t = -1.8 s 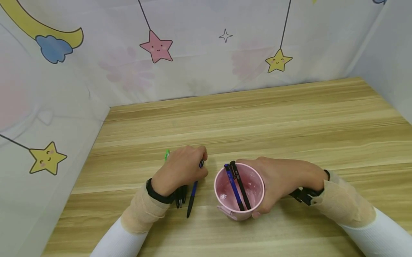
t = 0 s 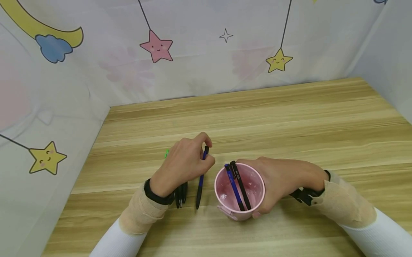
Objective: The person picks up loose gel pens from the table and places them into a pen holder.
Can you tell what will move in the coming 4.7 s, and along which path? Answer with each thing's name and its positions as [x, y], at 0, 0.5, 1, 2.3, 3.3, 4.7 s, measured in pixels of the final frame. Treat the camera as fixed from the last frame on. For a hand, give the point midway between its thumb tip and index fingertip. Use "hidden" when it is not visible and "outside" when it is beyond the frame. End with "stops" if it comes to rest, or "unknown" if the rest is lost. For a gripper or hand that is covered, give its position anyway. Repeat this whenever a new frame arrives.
blue gel pen with black grip: [202, 177] [204, 174] [204, 171] [204, 164] [205, 159] [218, 163]
left hand: [205, 152] [206, 147] [206, 144] [198, 134] [194, 127] [207, 138]

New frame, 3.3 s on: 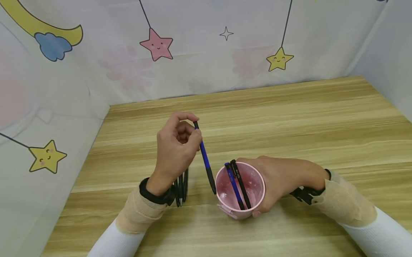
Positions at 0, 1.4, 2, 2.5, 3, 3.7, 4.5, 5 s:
blue gel pen with black grip: [205, 158] [219, 162] [223, 168] [230, 187] stops
left hand: [194, 126] [207, 138] [212, 142] stops

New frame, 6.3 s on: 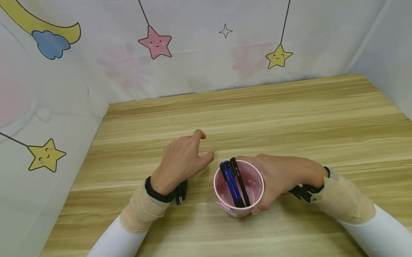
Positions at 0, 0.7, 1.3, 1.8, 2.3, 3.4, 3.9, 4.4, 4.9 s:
black gel pen: [185, 185] [185, 185] [185, 185] [185, 185] [185, 185] [187, 180] [188, 177] [191, 174] [194, 171]
left hand: [204, 145] [199, 149] [195, 152] [191, 156] [187, 157] [183, 158] [186, 157] [191, 151] [192, 148]

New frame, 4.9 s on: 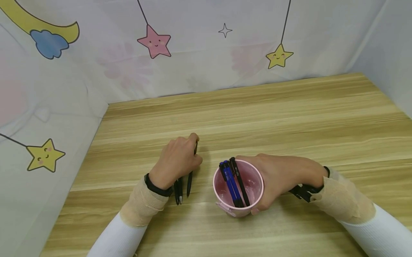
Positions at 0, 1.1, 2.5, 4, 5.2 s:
black gel pen: [191, 173] [196, 166] [200, 157] [203, 150] [201, 146]
left hand: [191, 149] [195, 143] [198, 135] [198, 127] [193, 121]

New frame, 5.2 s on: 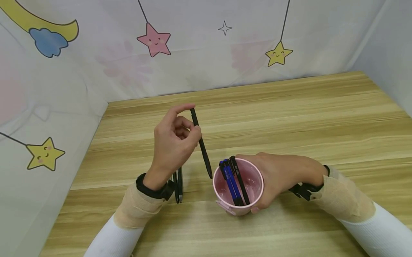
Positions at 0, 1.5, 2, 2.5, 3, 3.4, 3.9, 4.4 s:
black gel pen: [202, 143] [210, 150] [211, 152] [228, 183] stops
left hand: [194, 118] [199, 129] [202, 131] [202, 134] [204, 134] [205, 134] stops

